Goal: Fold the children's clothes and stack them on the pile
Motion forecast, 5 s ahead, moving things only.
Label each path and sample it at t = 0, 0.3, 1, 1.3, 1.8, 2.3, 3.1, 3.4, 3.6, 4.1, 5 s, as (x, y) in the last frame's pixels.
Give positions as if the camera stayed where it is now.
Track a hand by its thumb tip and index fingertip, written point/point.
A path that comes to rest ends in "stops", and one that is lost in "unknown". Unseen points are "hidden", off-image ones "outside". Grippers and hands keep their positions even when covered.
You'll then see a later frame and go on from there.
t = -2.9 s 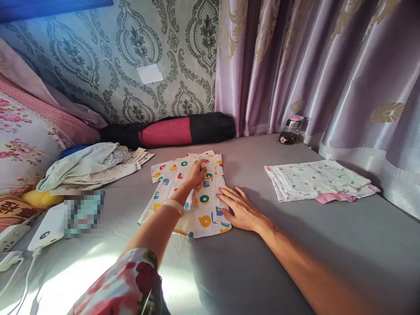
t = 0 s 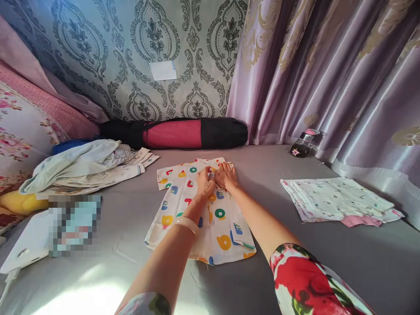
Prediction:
white child's shirt with colorful letters: (206, 210) (205, 210) (202, 208) (202, 208) (202, 208) (202, 208) (198, 212) (198, 210) (194, 211) stops
left hand: (209, 180)/(211, 168) (209, 180)/(211, 168) (179, 218)/(173, 203) (180, 218)/(173, 203) (174, 215)/(170, 203) (177, 222)/(177, 210) (210, 263)/(208, 263) (210, 246)/(212, 237) (219, 247)/(217, 222) (219, 249)/(218, 224) (187, 213)/(189, 208)
right hand: (215, 169)/(218, 163) (215, 170)/(219, 164) (215, 170)/(218, 164) (209, 168)/(213, 163) (210, 171)/(207, 167) (204, 240)/(199, 219) (218, 250)/(213, 254) (224, 239)/(216, 234) (229, 229)/(226, 209) (217, 182)/(219, 174) (212, 167)/(217, 162)

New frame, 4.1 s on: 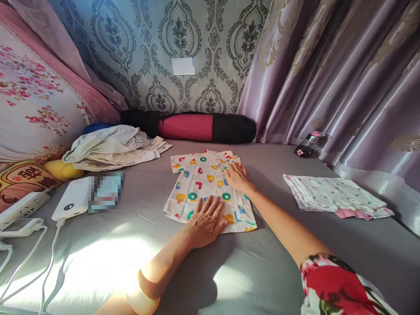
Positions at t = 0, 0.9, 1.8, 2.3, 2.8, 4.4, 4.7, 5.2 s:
white child's shirt with colorful letters: (210, 187) (210, 187) (204, 190) (206, 190) (212, 194) (218, 193) stops
left hand: (227, 222)/(226, 205) (200, 192)/(201, 188) (174, 189)/(174, 194) (175, 188)/(176, 193) (185, 186)/(185, 190) (206, 205)/(205, 191) stops
right hand: (226, 171)/(228, 165) (222, 158)/(226, 155) (195, 159)/(197, 158) (172, 167)/(174, 164) (196, 155)/(194, 154) (197, 159)/(199, 155) (198, 159)/(199, 155) (218, 152)/(216, 153)

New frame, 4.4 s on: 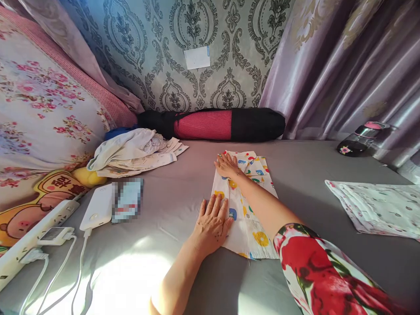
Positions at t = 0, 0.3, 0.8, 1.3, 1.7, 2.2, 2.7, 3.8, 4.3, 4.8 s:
right hand: (216, 162)/(218, 156) (216, 162)/(217, 156) (240, 154)/(236, 154) (242, 164)/(244, 165) (232, 161)/(230, 160) (217, 172)/(219, 173) (213, 162)/(220, 155) (216, 166)/(219, 160) (233, 158)/(234, 152) (236, 165)/(237, 159)

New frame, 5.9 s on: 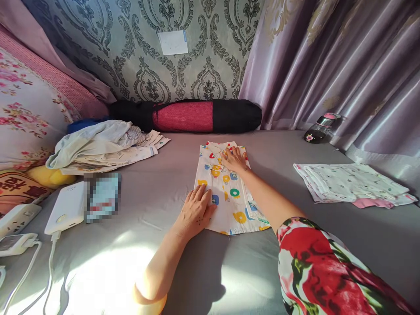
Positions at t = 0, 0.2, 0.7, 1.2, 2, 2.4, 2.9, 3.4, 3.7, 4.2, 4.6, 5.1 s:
white child's shirt with colorful letters: (227, 187) (227, 187) (225, 186) (228, 188) (227, 184) (227, 180) (226, 175) stops
left hand: (214, 205)/(213, 193) (210, 199)/(210, 188) (198, 196)/(193, 190) (204, 229)/(209, 208) (210, 208)/(212, 205) (206, 200)/(205, 198) (197, 194)/(193, 198) (204, 194)/(204, 184) (228, 206)/(229, 190) (224, 204)/(228, 191) (213, 195)/(209, 182) (188, 191)/(188, 184)
right hand: (222, 153)/(226, 148) (224, 150)/(227, 146) (258, 177)/(255, 173) (257, 217)/(255, 206) (263, 237)/(248, 209) (263, 216)/(252, 206) (258, 197)/(265, 206) (257, 196)/(255, 193) (241, 208)/(231, 191) (241, 208)/(230, 194) (246, 202)/(241, 185) (220, 199)/(213, 183)

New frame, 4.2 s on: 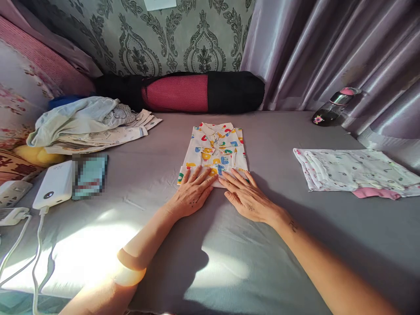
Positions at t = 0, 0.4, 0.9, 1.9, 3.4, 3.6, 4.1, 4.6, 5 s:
white child's shirt with colorful letters: (216, 157) (216, 157) (216, 157) (218, 155) (217, 153) (218, 155) (220, 158) (225, 192) (221, 169)
left hand: (211, 188)/(217, 175) (201, 179)/(199, 166) (174, 173)/(177, 166) (174, 174)/(180, 165) (201, 177)/(202, 178) (200, 182)/(204, 175) (178, 183)/(197, 173) (175, 221)/(187, 213) (187, 157)/(189, 162)
right hand: (227, 193)/(218, 178) (234, 186)/(232, 169) (205, 182)/(200, 166) (181, 184)/(176, 171) (237, 182)/(225, 175) (251, 183)/(234, 170) (258, 185)/(237, 176) (279, 225)/(267, 226) (259, 155)/(257, 163)

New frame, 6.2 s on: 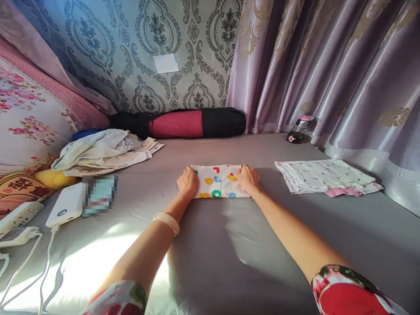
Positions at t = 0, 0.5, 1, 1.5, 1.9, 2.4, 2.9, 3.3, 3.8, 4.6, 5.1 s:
left hand: (193, 172)/(192, 173) (211, 175)/(208, 171) (212, 182)/(211, 173) (212, 176)/(211, 172) (213, 177)/(213, 170) (214, 178)/(215, 170) (206, 175)/(202, 168) (205, 177)/(200, 170) (190, 186)/(192, 175) (181, 186)/(186, 179) (181, 186)/(186, 178)
right hand: (241, 170)/(242, 171) (222, 172)/(221, 169) (216, 178)/(214, 170) (216, 176)/(215, 169) (217, 177)/(214, 169) (218, 176)/(215, 169) (226, 173)/(231, 166) (227, 173)/(231, 167) (211, 178)/(213, 170) (201, 178)/(205, 170) (193, 177)/(198, 168)

